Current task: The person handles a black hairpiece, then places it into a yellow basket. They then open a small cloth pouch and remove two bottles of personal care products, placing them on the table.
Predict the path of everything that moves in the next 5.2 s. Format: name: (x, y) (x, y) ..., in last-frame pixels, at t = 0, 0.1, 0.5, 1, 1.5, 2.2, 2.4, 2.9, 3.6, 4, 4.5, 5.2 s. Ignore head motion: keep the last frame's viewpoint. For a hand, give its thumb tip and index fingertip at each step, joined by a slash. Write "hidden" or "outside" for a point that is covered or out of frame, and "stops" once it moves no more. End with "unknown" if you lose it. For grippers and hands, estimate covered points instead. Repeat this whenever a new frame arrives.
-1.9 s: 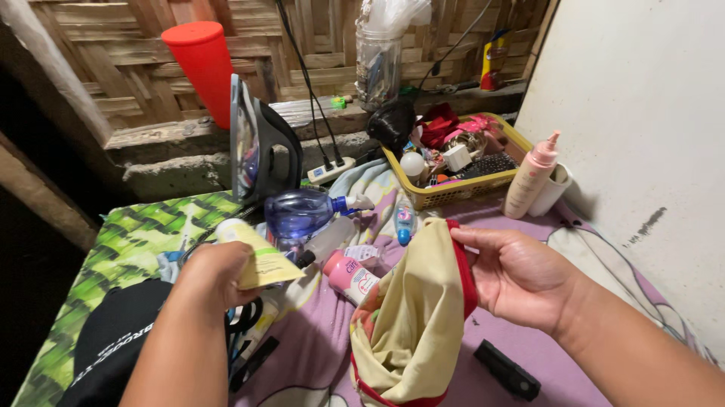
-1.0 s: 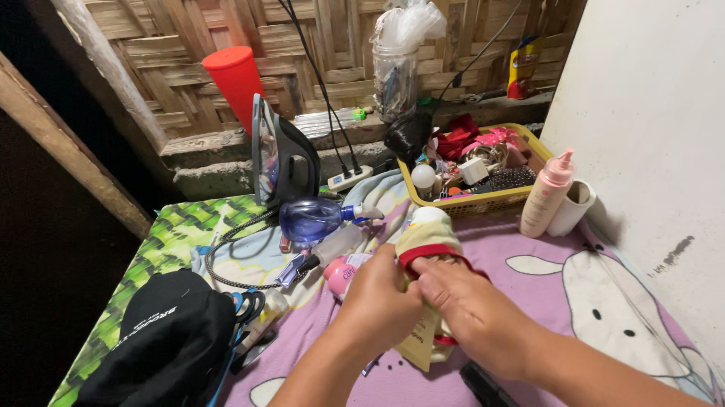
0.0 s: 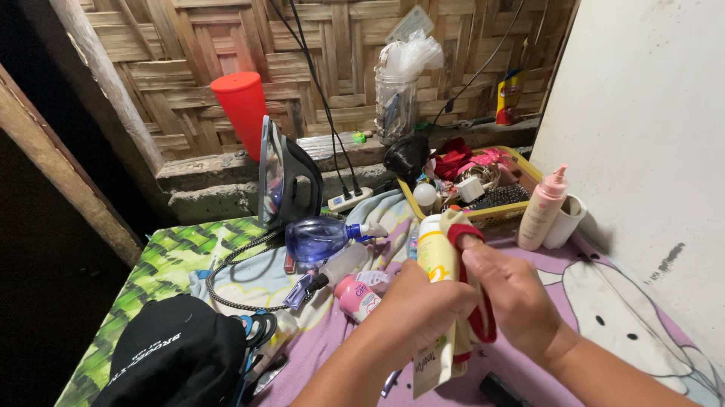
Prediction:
pale yellow cloth with red trim: (471, 296) (472, 294) (482, 286) (477, 275) (461, 313) (459, 311) (471, 317) (480, 311) (469, 341) (475, 329) (477, 309) (428, 260)
yellow lotion tube with white cap: (436, 296) (442, 301) (449, 296) (446, 294) (431, 286) (426, 290) (440, 301) (450, 303) (441, 305) (450, 299) (448, 301) (418, 292)
left hand: (466, 301)/(463, 300) (476, 304)/(473, 300) (486, 306)/(466, 289) (471, 320)/(421, 284) (444, 326)/(403, 267) (428, 313)/(410, 278) (443, 334)/(425, 282) (462, 329)/(434, 293) (468, 335)/(462, 312) (478, 322)/(471, 309) (472, 311)/(481, 312) (388, 233)/(438, 243)
right hand: (473, 257)/(448, 249) (475, 243)/(451, 239) (494, 226)/(464, 223) (476, 230)/(456, 220) (461, 230)/(450, 240) (471, 237)/(461, 242) (462, 230)/(453, 245) (489, 229)/(458, 239) (463, 236)/(439, 264) (469, 230)/(456, 246) (490, 213)/(474, 217) (431, 289)/(417, 292)

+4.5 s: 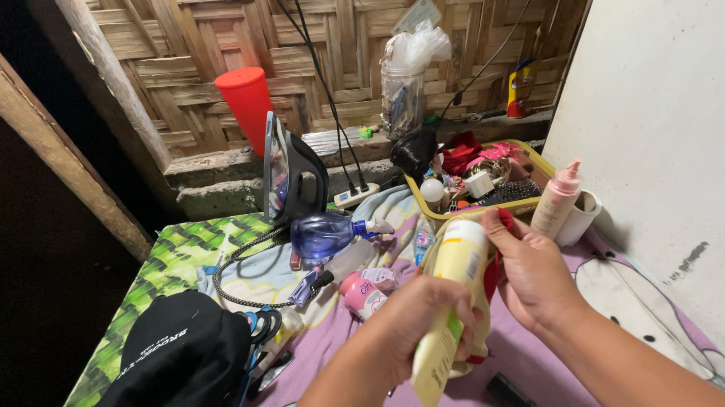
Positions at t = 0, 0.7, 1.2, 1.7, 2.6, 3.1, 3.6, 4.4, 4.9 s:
pale yellow cloth with red trim: (480, 311) (428, 260) (410, 278) (464, 297) (479, 298) (459, 292) (460, 295) (466, 328) (476, 345)
yellow lotion tube with white cap: (449, 303) (419, 293) (384, 255) (417, 226) (447, 271) (431, 251) (429, 256) (423, 263) (504, 247)
left hand: (473, 314)/(483, 314) (389, 231)/(439, 242) (350, 218)/(394, 213) (292, 219)/(374, 202) (432, 243)/(460, 264) (406, 230)/(444, 247) (405, 239)/(441, 253) (414, 272)/(425, 264) (460, 257)/(467, 267)
right hand: (494, 212)/(477, 216) (429, 291)/(416, 294) (399, 319)/(400, 295) (493, 207)/(476, 214) (465, 230)/(457, 240) (458, 234)/(454, 251) (445, 237)/(436, 251) (484, 291)/(484, 304) (537, 219)/(531, 210)

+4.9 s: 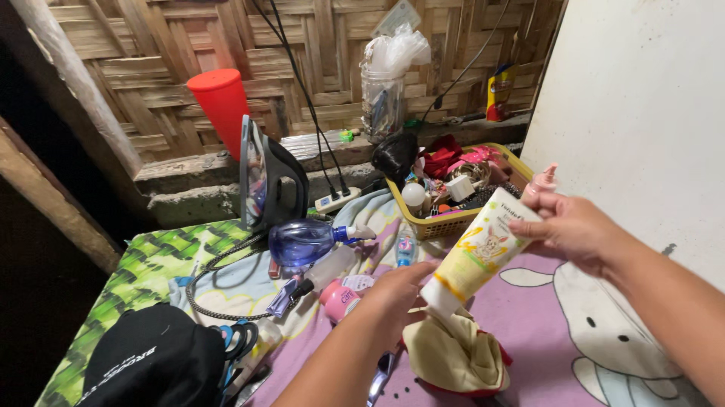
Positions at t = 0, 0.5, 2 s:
yellow lotion tube with white cap: (480, 251) (492, 218) (505, 218)
left hand: (437, 263)/(444, 273) (426, 275)/(431, 284) (407, 315)/(414, 323)
right hand: (511, 224)/(506, 214) (499, 200)/(502, 186) (473, 352)/(498, 356)

